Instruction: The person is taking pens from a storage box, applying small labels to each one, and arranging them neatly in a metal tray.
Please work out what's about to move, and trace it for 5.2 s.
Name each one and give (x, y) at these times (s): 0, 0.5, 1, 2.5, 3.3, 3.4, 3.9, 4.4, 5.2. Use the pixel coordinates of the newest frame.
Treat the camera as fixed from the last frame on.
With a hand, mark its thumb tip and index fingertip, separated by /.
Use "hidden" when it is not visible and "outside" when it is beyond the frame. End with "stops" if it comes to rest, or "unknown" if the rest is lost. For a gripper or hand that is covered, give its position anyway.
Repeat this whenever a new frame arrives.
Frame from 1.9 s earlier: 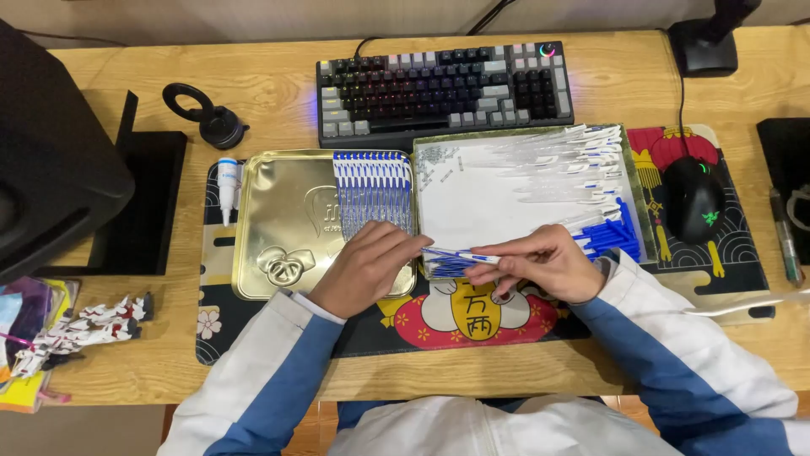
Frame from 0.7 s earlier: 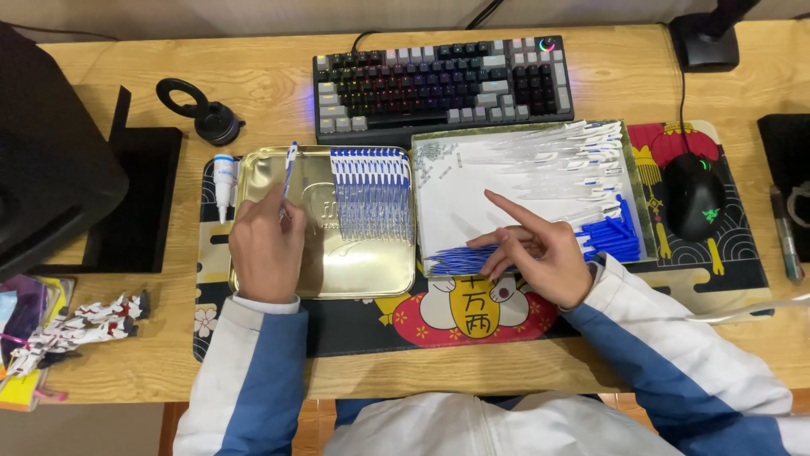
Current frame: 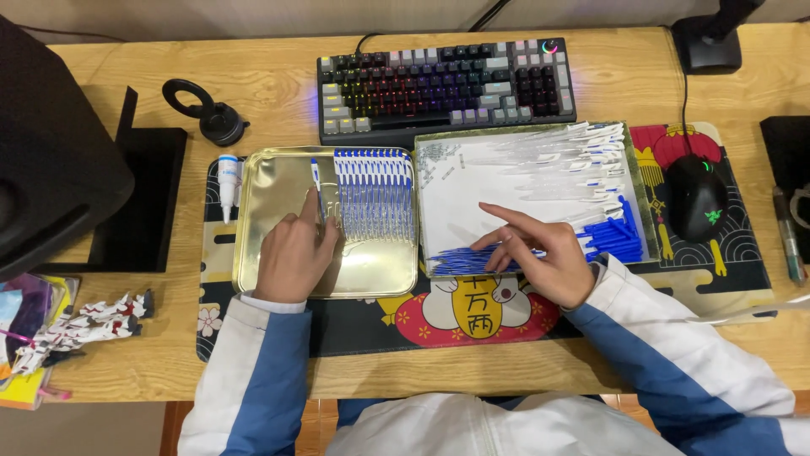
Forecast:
clear pen with blue and white top: (318, 194) (332, 194) stops
clear pen barrel with white clip: hidden hidden hidden hidden (521, 210) (513, 209) (444, 227) (438, 207) (425, 202)
left hand: (331, 223)/(312, 196) (337, 222)/(324, 193) (339, 219)/(327, 189) (342, 213)/(325, 183) (340, 213)/(328, 184) (340, 211)/(331, 185) (397, 240)/(409, 214) (394, 232)/(406, 213) (390, 227)/(397, 210)
right hand: (504, 234)/(481, 205) (507, 231)/(483, 218) (535, 198)/(523, 189) (541, 203)/(540, 196) (503, 204)/(495, 199) (494, 205)/(483, 201) (454, 228)/(450, 224) (484, 155)/(460, 176) (464, 196)/(464, 197)

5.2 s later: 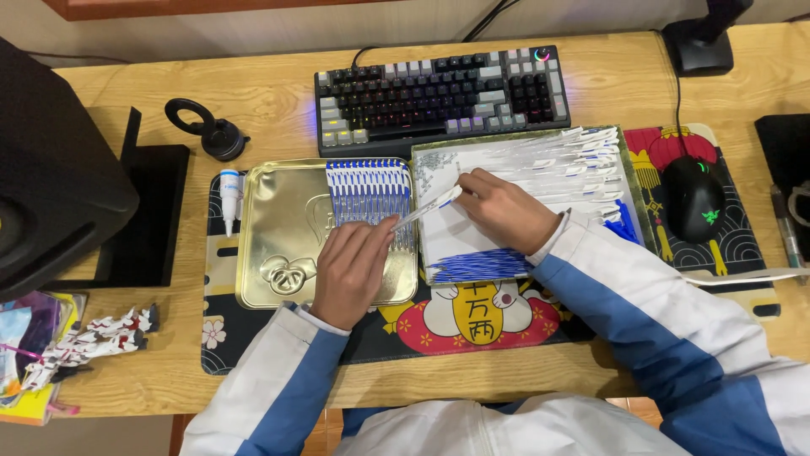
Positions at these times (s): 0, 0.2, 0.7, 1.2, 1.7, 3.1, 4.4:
right hand: (463, 203)/(462, 204) (465, 205)/(465, 203) (472, 196)/(471, 197) (467, 182)/(469, 173) (467, 184)/(466, 178) (471, 197)/(467, 193) (482, 252)/(487, 245)

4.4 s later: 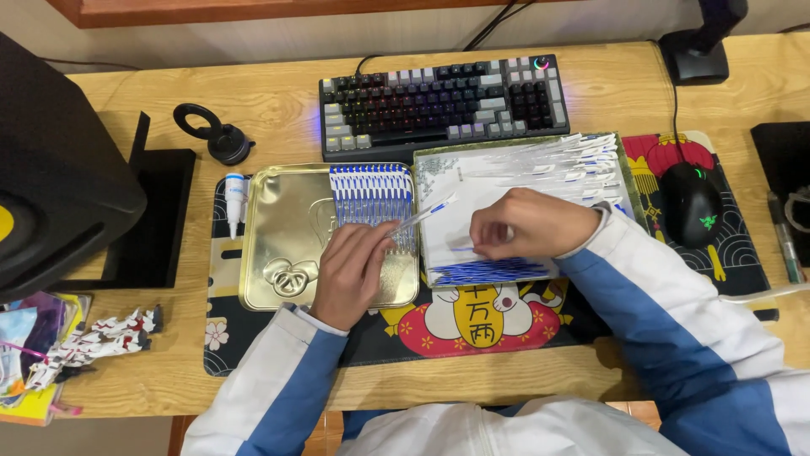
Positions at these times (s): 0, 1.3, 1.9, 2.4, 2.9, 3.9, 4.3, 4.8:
clear pen barrel with white clip: (418, 218) (420, 217) (430, 226) (407, 222) (416, 223) (426, 231) (436, 232) (438, 233)
thin blue ink refill: hidden (509, 189) (476, 212) (403, 225) (411, 225) (421, 234) hidden hidden
blue pen plunger: hidden hidden hidden hidden hidden (550, 219) (511, 222) (513, 213)
left hand: (386, 241)/(397, 222) (385, 241)/(398, 220) (394, 245)/(406, 226) (392, 244)/(399, 228) (394, 245)/(399, 227) (400, 249)/(406, 232) stops
right hand: (482, 255)/(487, 248) (501, 182)/(496, 183) (477, 218)/(457, 184) (588, 256)/(581, 250) (594, 258)/(592, 259) (539, 226)/(530, 226) (492, 228)/(485, 223) (496, 219)/(485, 209)

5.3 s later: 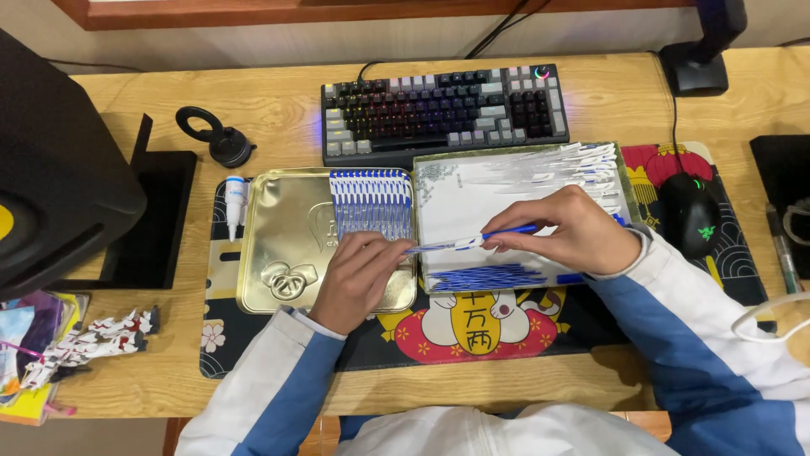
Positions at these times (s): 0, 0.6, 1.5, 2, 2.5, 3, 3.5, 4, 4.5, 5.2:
clear pen barrel with white clip: (440, 247) (445, 246) (445, 250) (445, 245) (440, 246) (439, 249) (442, 255) (456, 251) (421, 210) (340, 214)
blue pen plunger: (511, 232) (510, 233) (510, 236) (505, 230) (504, 231) (494, 235) (484, 248) (490, 245) (442, 186) (330, 175)
left hand: (400, 257)/(412, 242) (399, 259)/(411, 242) (399, 261)/(414, 245) (393, 260)/(412, 243) (400, 262)/(414, 245) (400, 263)/(415, 242) (403, 262)/(418, 245) (411, 267)/(424, 251) (381, 255)/(394, 224) (335, 238)/(328, 213)
right hand: (497, 237)/(481, 229) (493, 240)/(474, 234) (492, 245)/(475, 241) (486, 237)/(468, 232) (481, 249)/(485, 242) (493, 246)/(461, 240) (496, 246)/(454, 251) (465, 262)/(447, 249) (471, 235)/(451, 195) (485, 240)/(456, 220)

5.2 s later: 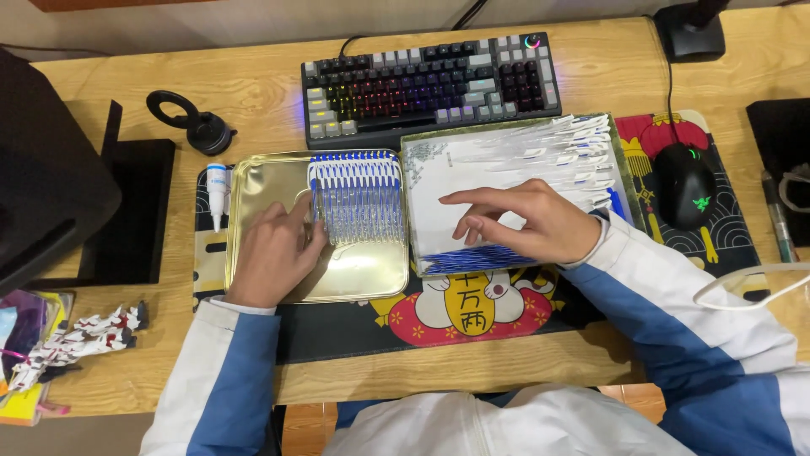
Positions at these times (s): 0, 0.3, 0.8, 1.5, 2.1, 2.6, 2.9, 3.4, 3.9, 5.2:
clear pen barrel with white clip: hidden hidden hidden hidden hidden hidden (537, 170) (487, 207) (444, 238) (440, 208)
left hand: (322, 225)/(314, 200) (323, 218)/(315, 192) (317, 209)/(313, 183) (318, 194)/(325, 162) (318, 200)/(332, 176) (317, 206)/(332, 187) (327, 216)/(343, 194) (404, 245)/(419, 232) (405, 247)/(420, 235) (389, 233)/(399, 216)
right hand: (475, 222)/(444, 202) (475, 218)/(450, 206) (542, 170)/(547, 161) (525, 199)/(526, 191) (508, 192)/(515, 183) (508, 178)/(515, 172) (509, 156)/(504, 153) (433, 247)/(418, 247) (442, 219)/(438, 209) (526, 169)/(528, 163)

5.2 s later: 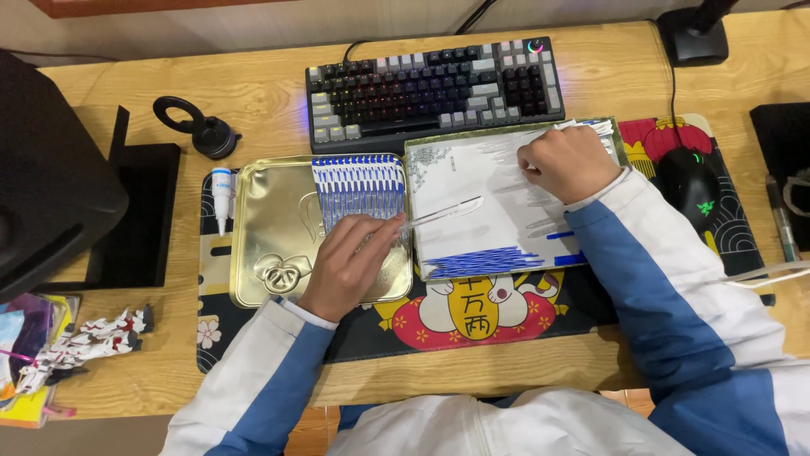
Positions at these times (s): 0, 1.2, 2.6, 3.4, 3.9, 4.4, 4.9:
clear pen barrel with white clip: (444, 212) (430, 199) (427, 199) (420, 196) (422, 197) (420, 201) (424, 204)
left hand: (393, 236)/(403, 219) (382, 228)/(390, 205) (383, 228)/(391, 206) (375, 224)/(387, 203) (378, 226)/(389, 204) (379, 227)/(391, 207) (382, 228)/(393, 210)
right hand: (530, 172)/(531, 166) (459, 194)/(466, 187) (474, 163)/(466, 159) (472, 174)/(462, 169) (472, 178)/(461, 170) (469, 225)/(449, 204) (473, 251)/(474, 247)

